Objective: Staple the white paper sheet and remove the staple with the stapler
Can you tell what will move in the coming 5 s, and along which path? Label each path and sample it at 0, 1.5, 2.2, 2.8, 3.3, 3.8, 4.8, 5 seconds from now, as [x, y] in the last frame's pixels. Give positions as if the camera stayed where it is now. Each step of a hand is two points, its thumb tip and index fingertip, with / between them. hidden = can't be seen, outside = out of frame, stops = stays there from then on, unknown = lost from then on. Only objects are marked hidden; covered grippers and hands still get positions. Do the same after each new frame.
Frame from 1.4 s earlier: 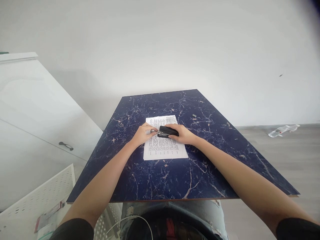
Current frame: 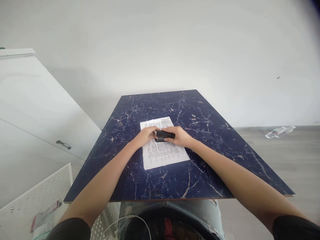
black stapler: [165, 136] [180, 129] [179, 130] [181, 129] [179, 129] stops
white printed paper sheets: [163, 143] [157, 136] [157, 136] [157, 136] [157, 136] stops
left hand: [156, 136]/[160, 133] [145, 123]/[146, 119] [146, 123]/[146, 119] [146, 123]/[146, 119] [146, 123]/[146, 119] stops
right hand: [165, 139]/[160, 133] [173, 129]/[172, 128] [176, 120]/[179, 129] [183, 116]/[180, 126] [178, 121]/[183, 131] [178, 121]/[182, 131] [177, 122]/[180, 131] [176, 123]/[180, 130]

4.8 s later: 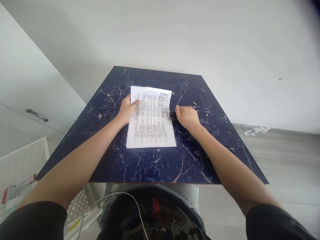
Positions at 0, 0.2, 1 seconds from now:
right hand: [177, 106]/[178, 116] [176, 107]/[178, 116] [185, 100]/[184, 111]

